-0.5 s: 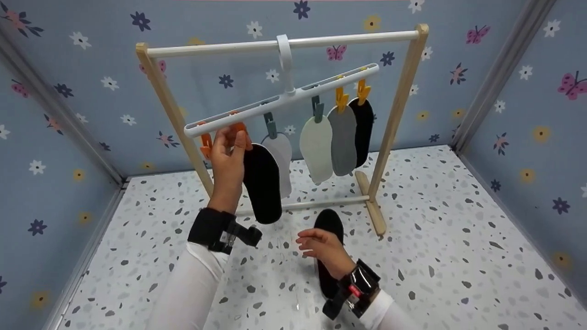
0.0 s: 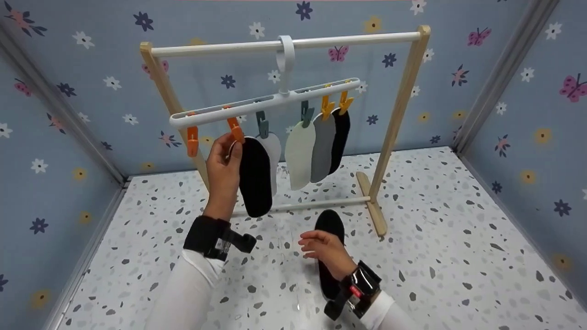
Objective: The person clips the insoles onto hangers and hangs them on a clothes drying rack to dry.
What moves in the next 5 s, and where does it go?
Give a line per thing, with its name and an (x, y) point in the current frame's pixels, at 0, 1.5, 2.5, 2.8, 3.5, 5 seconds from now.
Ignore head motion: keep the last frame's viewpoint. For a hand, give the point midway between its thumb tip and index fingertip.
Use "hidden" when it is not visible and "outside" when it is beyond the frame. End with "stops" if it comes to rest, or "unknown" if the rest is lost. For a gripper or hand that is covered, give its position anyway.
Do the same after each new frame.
black insole: (329, 254) (329, 254) (332, 255) (332, 255) (329, 256) (264, 249)
left hand: (231, 134) (199, 146) (188, 131) (190, 132) (196, 136) (204, 137)
right hand: (296, 235) (330, 223) (330, 222) (331, 221) (333, 221) (262, 214)

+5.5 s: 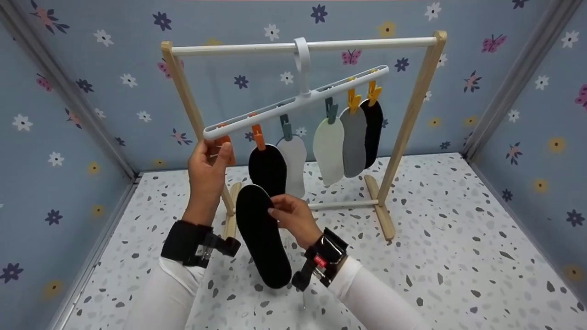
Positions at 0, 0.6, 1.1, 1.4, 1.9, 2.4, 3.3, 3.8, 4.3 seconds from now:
black insole: (262, 237) (251, 225) (250, 218) (251, 215) (249, 213) (249, 210) (248, 195) (243, 193) (238, 192)
right hand: (262, 203) (252, 192) (252, 186) (252, 183) (251, 181) (251, 180) (264, 186) (271, 196) (279, 205)

